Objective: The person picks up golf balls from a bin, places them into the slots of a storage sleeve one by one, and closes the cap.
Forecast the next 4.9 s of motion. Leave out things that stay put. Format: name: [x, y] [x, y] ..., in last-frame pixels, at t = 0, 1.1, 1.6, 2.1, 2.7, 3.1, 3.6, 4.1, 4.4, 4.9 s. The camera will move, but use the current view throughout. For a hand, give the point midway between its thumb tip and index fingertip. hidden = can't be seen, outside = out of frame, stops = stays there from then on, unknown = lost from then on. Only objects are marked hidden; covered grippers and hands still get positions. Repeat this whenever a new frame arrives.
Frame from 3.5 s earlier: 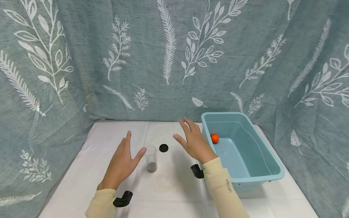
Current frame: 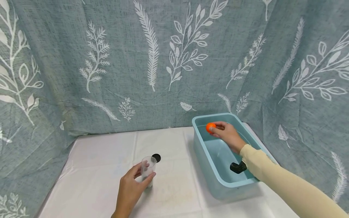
orange golf ball: [211, 128] [162, 152] [155, 161] [154, 182] [152, 179] [151, 179] [152, 180] [148, 181] [145, 182] [142, 181]
right hand: [203, 126] [153, 148] [146, 156] [150, 152] [165, 136] [182, 125] [197, 122] [195, 134] [192, 139] [191, 142]

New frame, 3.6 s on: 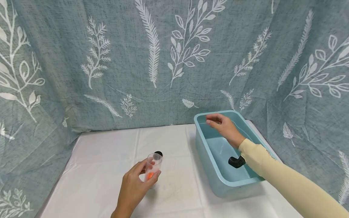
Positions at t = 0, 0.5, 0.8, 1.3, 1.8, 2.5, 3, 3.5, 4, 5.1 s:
blue golf ball: hidden hidden hidden hidden hidden [206, 132] [207, 124] [178, 133] [158, 150] [155, 171]
left hand: [150, 164] [148, 165] [145, 167] [143, 167] [144, 167] [150, 164] stops
right hand: [198, 119] [197, 131] [194, 136] [192, 140] [192, 140] [198, 130] [199, 122] [170, 132] [152, 147] [168, 138]

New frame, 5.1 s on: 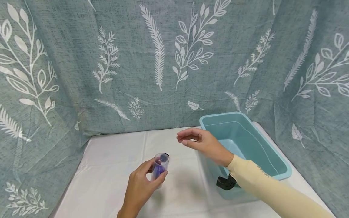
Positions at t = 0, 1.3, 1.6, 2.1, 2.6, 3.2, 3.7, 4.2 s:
blue golf ball: [160, 171] [155, 172] stops
clear plastic ball sleeve: [160, 169] [155, 170] stops
left hand: [157, 163] [152, 166] [152, 167] stops
right hand: [173, 138] [205, 144] [203, 154] unknown

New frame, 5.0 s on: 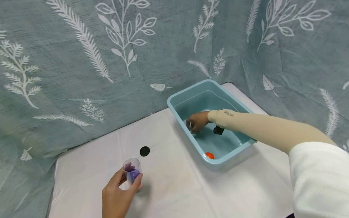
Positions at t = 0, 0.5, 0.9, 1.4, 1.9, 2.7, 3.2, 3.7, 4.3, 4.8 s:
blue golf ball: [135, 174] [137, 174] [135, 177] [130, 180] [129, 179] [131, 178] [127, 178] [123, 180] [121, 183] hidden
orange golf ball: [209, 156] [209, 156] hidden hidden hidden [195, 122] [155, 121] [112, 162] [120, 170] [121, 174]
clear plastic ball sleeve: [134, 174] [137, 173] [134, 177] [130, 180] [129, 179] [131, 177] [127, 177] [124, 182] [121, 180] [121, 181]
left hand: [130, 168] [133, 169] [130, 172] [126, 175] [125, 174] [126, 171] [123, 172] [118, 175] [115, 175] [116, 177]
right hand: [183, 131] [199, 153] [208, 158] [206, 162] [206, 158] [184, 125] [140, 123] [98, 164] [117, 151] [129, 150]

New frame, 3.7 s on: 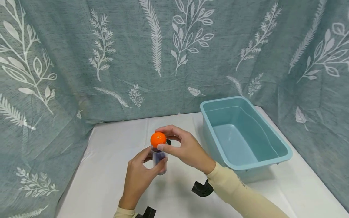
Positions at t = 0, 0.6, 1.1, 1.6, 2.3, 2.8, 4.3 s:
blue golf ball: [160, 157] [157, 159] hidden hidden hidden hidden [160, 170]
orange golf ball: [158, 140] [156, 150] [154, 153] [155, 155] [159, 158] [159, 161] hidden
round black cap: [167, 142] [167, 142] [167, 142] [164, 144] [166, 143] [162, 143] [158, 158]
clear plastic ball sleeve: [160, 159] [157, 157] [154, 159] [156, 161] [160, 164] [160, 166] [160, 168]
left hand: [157, 152] [153, 152] [151, 154] [152, 154] [156, 156] [156, 159] [150, 156]
right hand: [151, 138] [159, 133] [159, 137] [156, 143] [154, 143] [151, 142] [150, 161]

